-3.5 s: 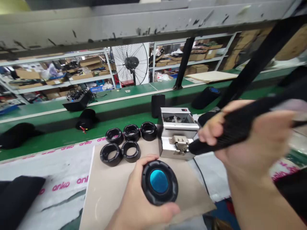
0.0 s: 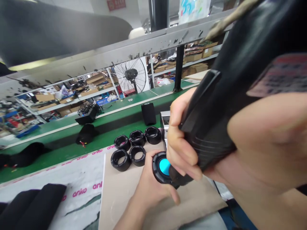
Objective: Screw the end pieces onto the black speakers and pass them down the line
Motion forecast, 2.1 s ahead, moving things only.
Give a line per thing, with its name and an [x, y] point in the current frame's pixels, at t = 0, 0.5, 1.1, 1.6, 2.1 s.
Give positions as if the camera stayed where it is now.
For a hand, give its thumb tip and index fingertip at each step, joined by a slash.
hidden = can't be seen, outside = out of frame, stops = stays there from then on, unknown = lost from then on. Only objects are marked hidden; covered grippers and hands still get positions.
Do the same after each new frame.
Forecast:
black corded electric screwdriver: hidden [213, 104] [205, 106] [216, 95] hidden
left hand: [196, 209]/[163, 153] [194, 196]/[167, 153] [188, 198]/[159, 153] [191, 193]/[161, 153] [191, 190]/[164, 153]

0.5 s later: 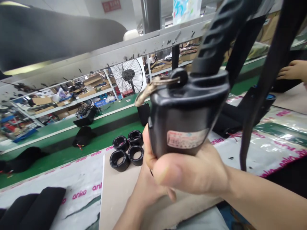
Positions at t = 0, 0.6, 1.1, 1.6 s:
black corded electric screwdriver: [200, 103] [197, 106] [204, 95] hidden
left hand: [191, 193]/[164, 152] [184, 194]/[157, 152] [187, 190]/[159, 153] [186, 187]/[161, 152]

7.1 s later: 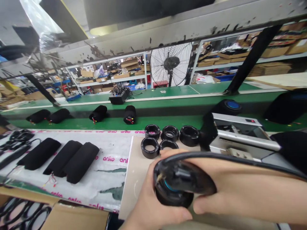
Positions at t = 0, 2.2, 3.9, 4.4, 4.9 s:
black corded electric screwdriver: [189, 179] hidden [214, 201] [207, 198] [271, 207]
black cylindrical speaker with blue end: [170, 188] [176, 193] [180, 203] [176, 198] [181, 197]
left hand: [198, 226]/[171, 158] outside/[171, 165] outside/[175, 172] outside/[175, 173] outside/[175, 170]

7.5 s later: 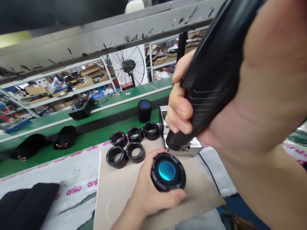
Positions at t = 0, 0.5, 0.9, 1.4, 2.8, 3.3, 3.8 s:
black corded electric screwdriver: hidden hidden [172, 84] [207, 78] hidden hidden hidden
left hand: [185, 195]/[165, 153] [184, 197]/[164, 154] [184, 196]/[165, 154] [184, 197]/[164, 153] [191, 214]/[162, 149] [189, 214]/[163, 151] [192, 211]/[164, 152]

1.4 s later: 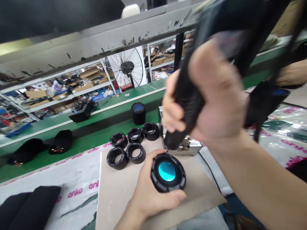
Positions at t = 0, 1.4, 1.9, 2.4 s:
left hand: [184, 195]/[164, 153] [190, 212]/[162, 149] [189, 212]/[163, 151] [192, 209]/[164, 152]

